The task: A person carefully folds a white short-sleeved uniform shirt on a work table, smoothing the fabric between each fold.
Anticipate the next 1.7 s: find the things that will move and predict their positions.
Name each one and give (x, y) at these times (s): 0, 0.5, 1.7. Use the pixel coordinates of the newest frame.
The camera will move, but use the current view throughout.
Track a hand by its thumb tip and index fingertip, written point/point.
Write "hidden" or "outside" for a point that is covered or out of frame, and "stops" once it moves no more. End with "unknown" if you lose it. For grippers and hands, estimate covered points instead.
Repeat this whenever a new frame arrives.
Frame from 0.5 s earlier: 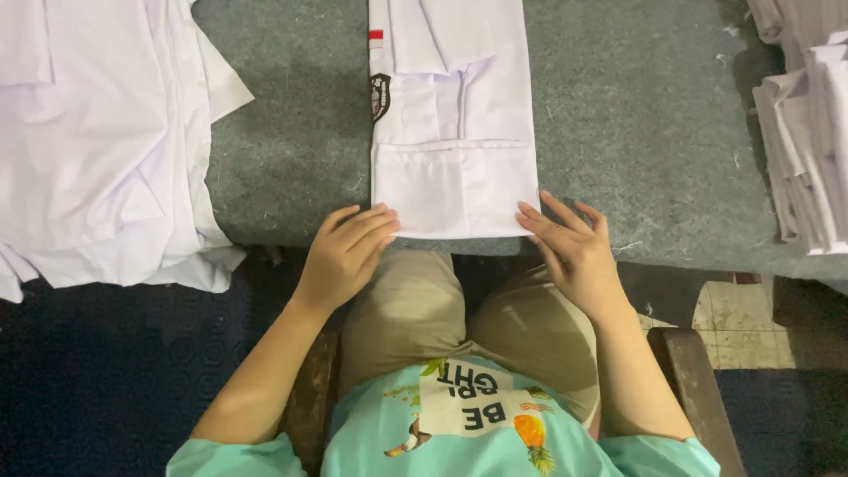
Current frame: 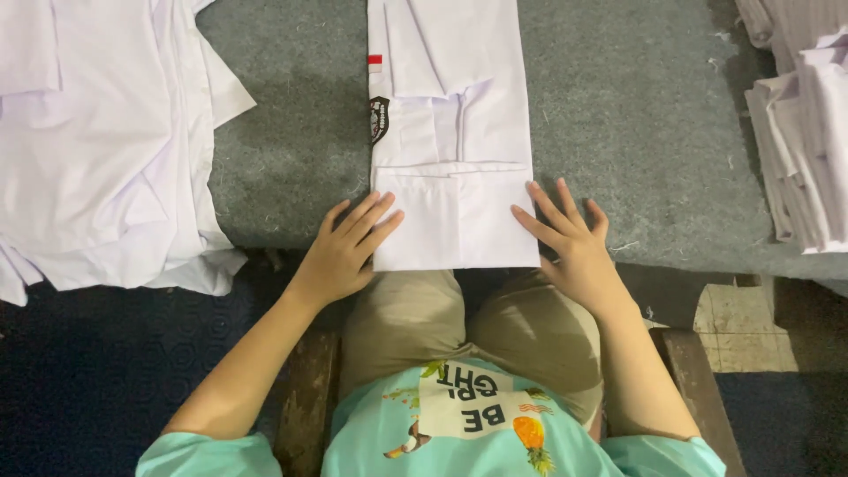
white folded uniform shirt: (450, 136) (452, 148) (469, 57)
left hand: (379, 251)/(405, 219) (387, 253)/(404, 209) (395, 25)/(393, 56)
right hand: (534, 255)/(516, 214) (519, 244)/(513, 202) (552, 35)/(544, 53)

